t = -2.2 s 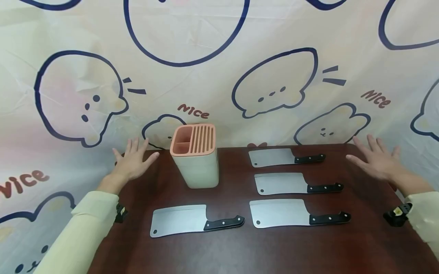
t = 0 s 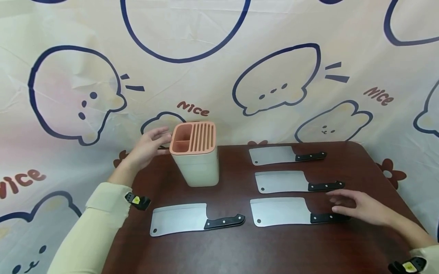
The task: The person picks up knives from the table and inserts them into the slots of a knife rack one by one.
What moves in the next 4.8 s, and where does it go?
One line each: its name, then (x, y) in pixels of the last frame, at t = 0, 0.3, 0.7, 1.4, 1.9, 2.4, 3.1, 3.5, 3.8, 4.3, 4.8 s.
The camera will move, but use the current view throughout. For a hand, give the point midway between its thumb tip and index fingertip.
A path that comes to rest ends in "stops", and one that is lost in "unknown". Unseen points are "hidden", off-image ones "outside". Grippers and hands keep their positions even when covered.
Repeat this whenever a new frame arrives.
steel cleaver with black handle: (296, 212) (296, 212) (296, 212) (297, 212) (298, 211) (301, 207) (303, 202) (309, 199) (315, 191) (319, 178) (310, 164)
right hand: (325, 202) (322, 210) (323, 220) (326, 221) (332, 218) (339, 205) (341, 193) (343, 182) (347, 171) (344, 150) (331, 138)

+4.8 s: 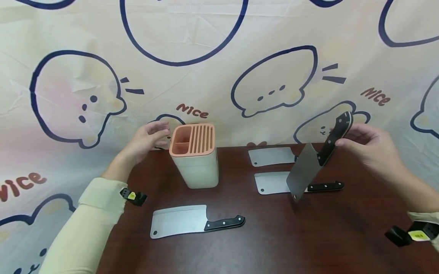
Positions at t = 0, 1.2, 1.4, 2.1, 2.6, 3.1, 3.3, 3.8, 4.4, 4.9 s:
steel cleaver with black handle: (309, 164) (275, 147) (270, 147) (260, 150) (258, 152) (254, 152) (251, 149) (240, 133) (218, 121) (197, 105)
left hand: (165, 126) (224, 118) (238, 122) (259, 128) (260, 129) (254, 128) (250, 125) (232, 108) (205, 92) (175, 78)
right hand: (328, 138) (286, 119) (279, 119) (265, 118) (260, 120) (267, 115) (273, 124) (300, 155) (330, 178) (330, 186)

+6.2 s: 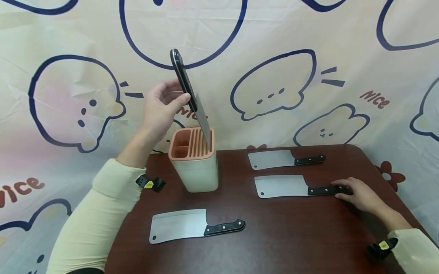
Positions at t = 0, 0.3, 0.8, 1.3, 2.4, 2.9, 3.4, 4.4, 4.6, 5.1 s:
steel cleaver with black handle: (200, 112) (204, 120) (208, 131) (211, 140) (211, 146) stops
steel cleaver with black handle: (295, 186) (295, 186) (298, 187) (301, 184) (306, 172) (310, 174) (306, 156) (284, 154) (276, 154) (269, 155)
left hand: (183, 89) (191, 98) (201, 111) (206, 121) (206, 131) (203, 129) (191, 116) (234, 117) (241, 120) (260, 131)
right hand: (329, 190) (330, 192) (334, 195) (341, 189) (341, 159) (339, 149) (337, 132) (299, 125) (290, 125) (277, 124)

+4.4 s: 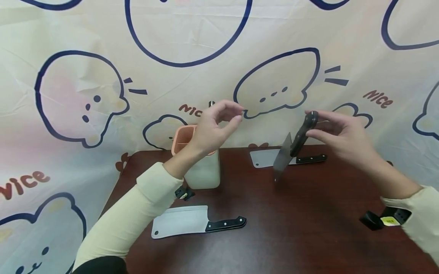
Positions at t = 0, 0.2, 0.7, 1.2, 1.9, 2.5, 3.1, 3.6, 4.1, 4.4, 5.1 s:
steel cleaver with black handle: (287, 151) (279, 152) (272, 153) (269, 155) (263, 160) (251, 159) (227, 153) (212, 151) (197, 135) (191, 128) (184, 109)
steel cleaver with black handle: (274, 158) (274, 158) (274, 158) (274, 158) (274, 158) (274, 158) (274, 158) (274, 158) (288, 155) stops
left hand: (238, 114) (245, 117) (263, 129) (271, 133) (265, 134) (248, 131) (218, 121) (198, 115) (178, 98) (169, 89) (157, 67)
right hand: (302, 123) (293, 123) (280, 122) (273, 122) (269, 118) (285, 124) (299, 143) (307, 156) (311, 163) stops

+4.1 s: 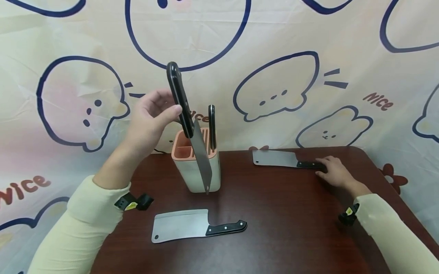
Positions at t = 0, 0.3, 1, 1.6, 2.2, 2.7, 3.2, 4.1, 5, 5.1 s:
steel cleaver with black handle: (196, 139) (188, 132) (182, 113) (185, 105) (191, 108) (198, 116) (201, 124) (203, 139) (205, 147) (205, 147)
steel cleaver with black handle: (287, 159) (287, 159) (286, 160) (288, 162) (292, 161) (301, 156) (307, 152) (313, 158) (306, 167) (305, 168)
left hand: (178, 102) (168, 93) (156, 72) (163, 67) (175, 71) (187, 84) (191, 94) (198, 113) (200, 124) (200, 125)
right hand: (312, 166) (311, 166) (312, 169) (313, 174) (318, 169) (329, 155) (333, 142) (334, 138) (326, 140) (325, 140)

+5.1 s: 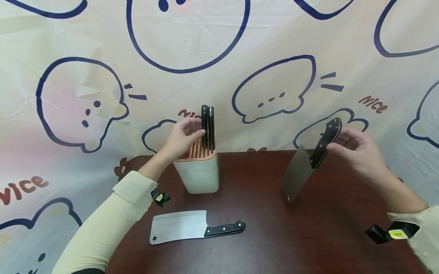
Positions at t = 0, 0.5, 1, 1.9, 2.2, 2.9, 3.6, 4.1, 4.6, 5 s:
steel cleaver with black handle: (205, 147) (204, 147) (206, 135) stops
steel cleaver with black handle: (303, 164) (298, 165) (287, 170) (260, 180) (251, 179) (245, 182) (235, 178) (220, 171) (202, 162) (189, 150)
left hand: (199, 126) (198, 126) (188, 124) (223, 145) (236, 154) (245, 164) (230, 155) (213, 146) (191, 133) (176, 118)
right hand: (322, 141) (314, 143) (300, 148) (265, 156) (253, 157) (244, 155) (251, 151) (245, 169) (237, 191) (231, 207)

